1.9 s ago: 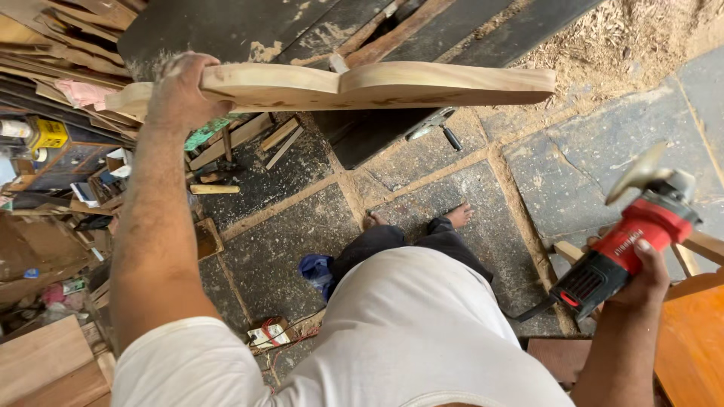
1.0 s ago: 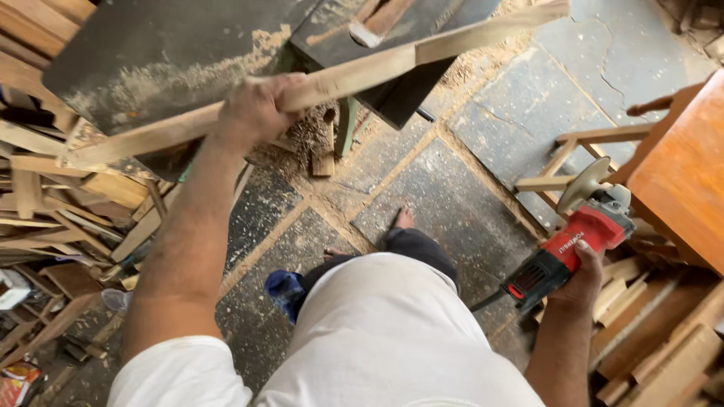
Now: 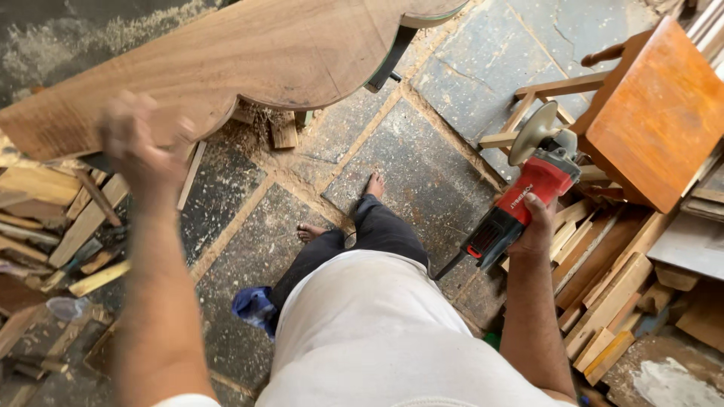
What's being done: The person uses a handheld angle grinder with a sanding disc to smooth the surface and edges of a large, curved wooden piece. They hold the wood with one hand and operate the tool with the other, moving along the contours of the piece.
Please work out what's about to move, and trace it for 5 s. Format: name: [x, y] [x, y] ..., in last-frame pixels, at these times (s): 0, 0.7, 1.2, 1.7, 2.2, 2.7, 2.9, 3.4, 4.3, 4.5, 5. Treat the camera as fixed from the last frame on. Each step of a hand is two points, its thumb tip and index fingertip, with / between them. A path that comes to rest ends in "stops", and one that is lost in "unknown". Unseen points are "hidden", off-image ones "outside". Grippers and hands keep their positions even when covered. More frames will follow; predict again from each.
curved wooden board: [266, 54] [328, 69] [357, 85] [350, 89] [338, 84] [342, 85] [345, 85] [320, 86] [336, 89] [339, 89] [320, 83]
red and black angle grinder: [526, 194] [506, 241] [420, 239] [415, 196] [377, 196] [324, 221] [367, 219] [395, 181] [296, 218] [329, 234] [397, 192]
left hand: [185, 121]/[155, 113] [311, 46]/[279, 23] [295, 74]/[275, 63] [281, 69]/[261, 57] [270, 61]/[247, 47] [278, 57]/[256, 45] [275, 58]/[252, 45] [257, 64]/[233, 49] [277, 57]/[254, 41] [280, 59]/[256, 39] [253, 63]/[230, 48]
right hand: [528, 198]/[535, 174] [512, 240]/[505, 225] [432, 239]/[421, 215] [425, 199]/[407, 182] [384, 202]/[376, 179] [325, 232]/[322, 206] [380, 224]/[362, 206] [409, 180]/[384, 167] [302, 229]/[300, 200] [342, 242]/[329, 214] [412, 192]/[385, 175]

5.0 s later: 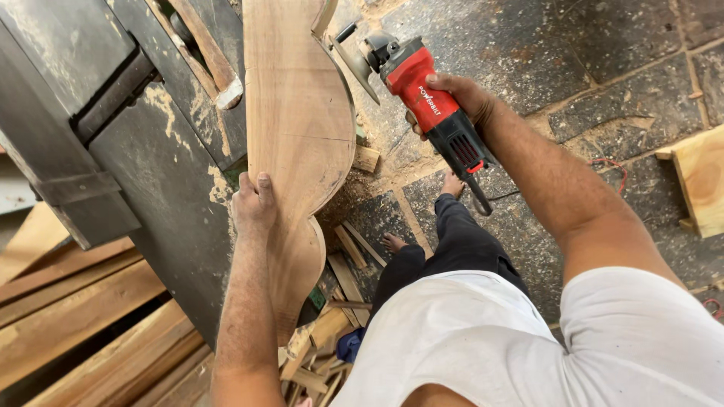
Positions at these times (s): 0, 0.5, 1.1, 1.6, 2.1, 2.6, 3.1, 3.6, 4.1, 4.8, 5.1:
curved wooden board: [297, 124] [294, 138] [291, 136] [286, 137] [284, 121] [288, 129] [294, 112] [296, 121] [287, 123] [280, 120] [278, 121]
red and black angle grinder: [425, 96] [410, 91] [420, 96] [404, 141] [420, 170] [403, 112] [400, 201] [383, 203] [353, 200] [334, 190] [351, 186]
left hand: [266, 172]/[256, 180] [262, 182]/[249, 187] [259, 183]/[251, 193] [257, 182]/[247, 190] [254, 171]/[243, 172] [255, 176]/[249, 186] [257, 158]/[249, 164] [256, 165]/[254, 168] [247, 166]/[248, 167] [243, 168]/[242, 167] [242, 169]/[241, 168]
right hand: [430, 81]/[404, 100] [411, 79]/[391, 98] [423, 84]/[396, 101] [410, 134]/[385, 131] [428, 162]/[399, 157] [407, 104]/[386, 117] [407, 203]/[385, 187] [370, 216]/[379, 190] [334, 221]/[348, 192] [316, 221]/[325, 195] [329, 213]/[341, 188]

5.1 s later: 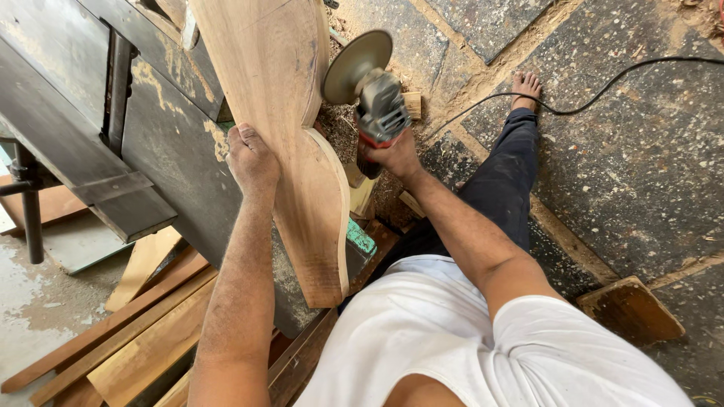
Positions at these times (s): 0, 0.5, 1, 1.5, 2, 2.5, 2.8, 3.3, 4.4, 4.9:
curved wooden board: [264, 59] [260, 53] [261, 67] [268, 75] [262, 69] [274, 71] [284, 75] [295, 79] [296, 68] [299, 75]
red and black angle grinder: [377, 113] [357, 120] [372, 105] [394, 62] [386, 125] [405, 88] [413, 77] [419, 22] outside outside
left hand: [244, 125]/[251, 130] [242, 126]/[246, 130] [247, 138]/[255, 147] [252, 149]/[256, 155] [252, 149]/[257, 157] [258, 153]/[261, 159] [267, 158]/[266, 161] [273, 163]/[271, 162] [269, 144]/[278, 156] [262, 132]/[277, 152]
right hand: [362, 153]/[367, 121] [351, 163]/[354, 133] [370, 143]/[370, 104] [387, 90]/[383, 57] [378, 149]/[377, 119] [397, 103]/[391, 79] [408, 86]/[398, 66] [414, 30]/[396, 28] [414, 2]/outside outside

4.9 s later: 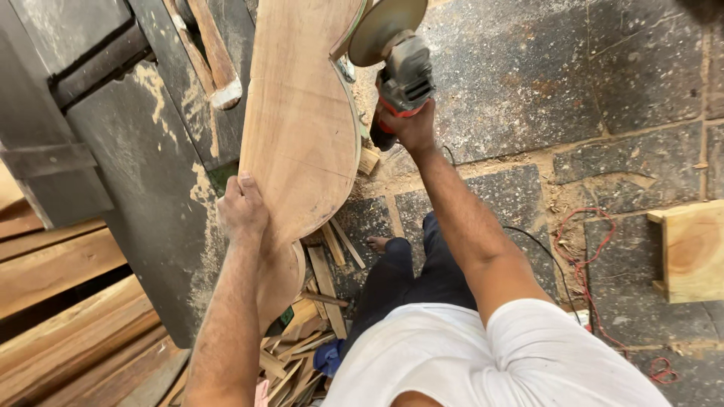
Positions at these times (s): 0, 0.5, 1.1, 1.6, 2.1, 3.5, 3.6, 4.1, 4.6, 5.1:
curved wooden board: [302, 136] [296, 147] [295, 137] [262, 136] [222, 148] [291, 150] [296, 152] [298, 153] [310, 154] [305, 159]
red and black angle grinder: [400, 85] [389, 89] [511, 124] [514, 187] [499, 225] [444, 124] [428, 110] [405, 97] [443, 53] outside
left hand: [246, 173]/[247, 186] [243, 180]/[246, 192] [241, 174]/[243, 185] [211, 173]/[218, 185] [178, 188]/[188, 198] [238, 175]/[242, 189] [240, 173]/[241, 185] [245, 175]/[246, 186] [252, 177]/[255, 193] [249, 184]/[252, 196]
right hand: [379, 109]/[388, 86] [367, 116]/[374, 90] [509, 127]/[520, 106] [509, 192]/[522, 174] [497, 220]/[504, 213] [438, 126]/[449, 107] [422, 117]/[436, 93] [392, 111]/[398, 88] [435, 53]/[426, 34] outside

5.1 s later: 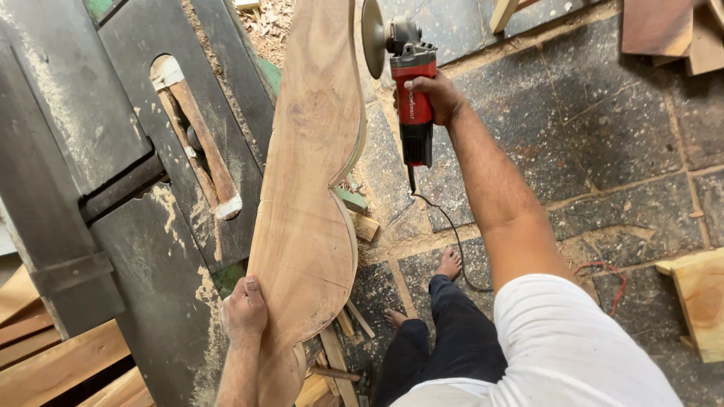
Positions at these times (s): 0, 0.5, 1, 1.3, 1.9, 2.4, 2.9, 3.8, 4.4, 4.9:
curved wooden board: [303, 246] [302, 250] [306, 253] [317, 234] [305, 260] [286, 292] [280, 261] [238, 326] stops
red and black angle grinder: [413, 90] [409, 121] [407, 57] [456, 112] [548, 262] [565, 348] [558, 379] [276, 368] [256, 355] [223, 369]
left hand: [252, 275]/[256, 284] [257, 281]/[253, 283] [260, 281]/[254, 285] [264, 271]/[263, 272] [178, 394]/[189, 374] [287, 376]/[231, 359] [269, 365]/[221, 355] [335, 393]/[291, 368] [311, 358]/[280, 346] [277, 363]/[253, 358]
right hand: [405, 89]/[397, 74] [404, 123]/[394, 101] [398, 45]/[399, 30] [457, 101]/[446, 88] [559, 250]/[545, 233] [581, 351]/[572, 316] [566, 383]/[572, 347] [280, 399]/[272, 359] [267, 377]/[234, 323] [236, 395]/[213, 336]

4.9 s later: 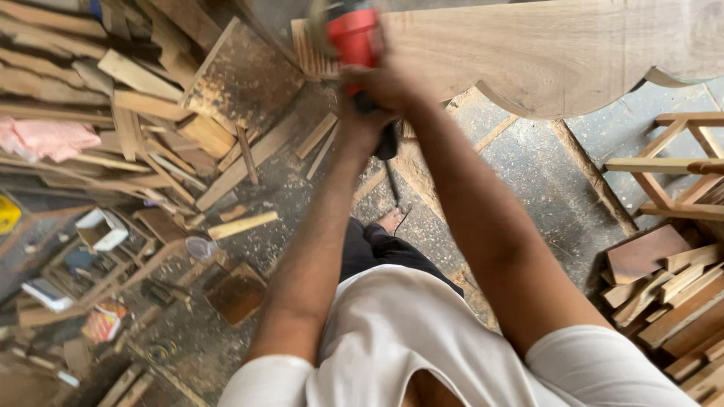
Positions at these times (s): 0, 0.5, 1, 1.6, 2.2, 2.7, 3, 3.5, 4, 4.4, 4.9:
curved wooden board: [526, 57] [526, 57] [526, 57] [526, 57] [526, 57] [529, 60] [564, 5] [581, 4] stops
red and black angle grinder: [358, 47] [429, 50] [615, 87] [344, 40] [628, 83] outside outside [563, 34] [410, 30] [446, 15] [515, 7]
left hand: [402, 110]/[365, 78] [464, 111]/[417, 59] [610, 152]/[579, 84] [402, 94]/[350, 67] [630, 155]/[595, 91] [519, 108]/[538, 72] [572, 85]/[593, 20] [582, 67]/[536, 44] [432, 58]/[397, 46] [456, 46]/[430, 20] [526, 42]/[503, 21]
right hand: [351, 77]/[385, 19] [412, 70]/[462, 4] [591, 88]/[644, 57] [338, 72]/[359, 0] [602, 108]/[655, 61] outside outside [552, 31]/outside [399, 32]/outside [431, 16]/outside [503, 5]/outside

